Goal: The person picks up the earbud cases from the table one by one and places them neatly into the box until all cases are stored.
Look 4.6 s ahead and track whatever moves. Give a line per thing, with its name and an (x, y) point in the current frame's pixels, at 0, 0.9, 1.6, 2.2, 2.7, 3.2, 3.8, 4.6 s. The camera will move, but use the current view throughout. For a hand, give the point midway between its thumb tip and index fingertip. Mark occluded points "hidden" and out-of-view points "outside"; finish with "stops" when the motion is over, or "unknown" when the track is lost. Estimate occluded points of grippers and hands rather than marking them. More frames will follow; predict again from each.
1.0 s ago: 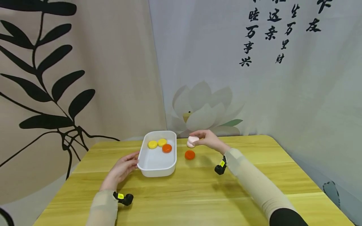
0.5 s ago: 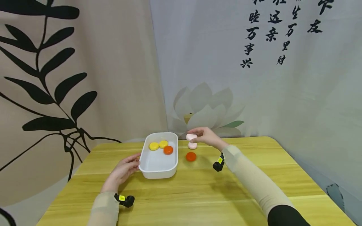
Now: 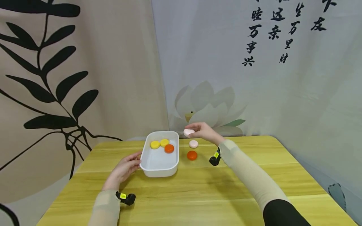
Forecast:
pale pink earbud case: (189, 132) (184, 127) (183, 123) (175, 121) (166, 123) (161, 125) (159, 127) (157, 128)
right hand: (183, 133) (178, 127) (176, 123) (170, 122) (164, 123) (160, 125) (157, 127) (155, 130)

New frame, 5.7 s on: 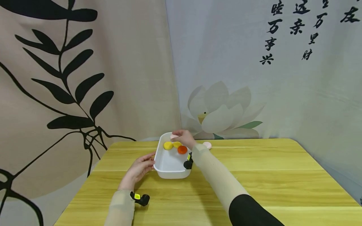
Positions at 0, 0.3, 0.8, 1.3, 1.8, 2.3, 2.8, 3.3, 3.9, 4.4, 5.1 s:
pale pink earbud case: (174, 137) (174, 139) (173, 141) (183, 162) stops
right hand: (168, 137) (168, 139) (167, 141) (167, 141) (167, 140) (167, 140) (172, 135) (189, 135) (201, 143) (203, 148) (201, 154)

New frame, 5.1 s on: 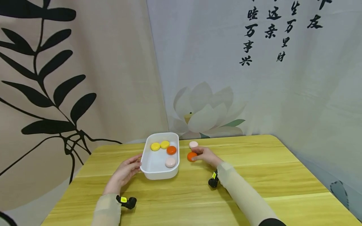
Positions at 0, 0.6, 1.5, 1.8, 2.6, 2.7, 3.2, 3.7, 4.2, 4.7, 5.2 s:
orange earbud case: (192, 156) (193, 156) (193, 156) (192, 156) (193, 155) (193, 156) (193, 153) (193, 149) (193, 145) (193, 139) (194, 136)
right hand: (188, 153) (188, 154) (187, 155) (187, 155) (187, 154) (187, 154) (187, 152) (187, 148) (188, 143) (188, 138) (189, 135)

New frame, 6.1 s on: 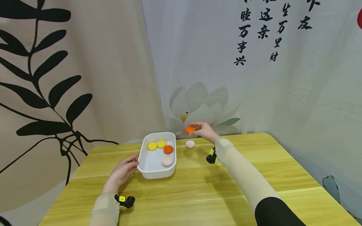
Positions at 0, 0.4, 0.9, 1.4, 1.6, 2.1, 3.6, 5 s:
orange earbud case: (190, 130) (190, 129) (189, 126) (187, 122) (186, 121) (183, 122) (170, 125) (158, 131)
right hand: (186, 129) (185, 128) (184, 126) (182, 123) (180, 122) (178, 121) (166, 125) (154, 131)

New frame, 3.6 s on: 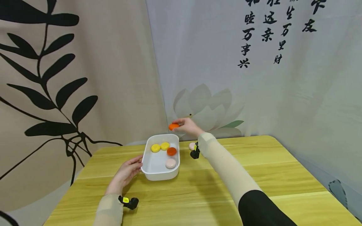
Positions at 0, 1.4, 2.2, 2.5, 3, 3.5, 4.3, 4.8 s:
orange earbud case: (174, 127) (162, 133) (160, 137) (159, 137) (157, 143) stops
right hand: (169, 127) (158, 133) (156, 137) (155, 138) (152, 142) stops

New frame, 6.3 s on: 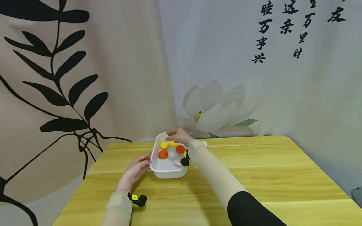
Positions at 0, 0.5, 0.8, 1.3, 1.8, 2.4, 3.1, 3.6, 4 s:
right hand: (163, 137) (179, 129) (190, 130) (198, 133) (197, 140) (197, 142) (197, 143) (197, 142) (201, 140)

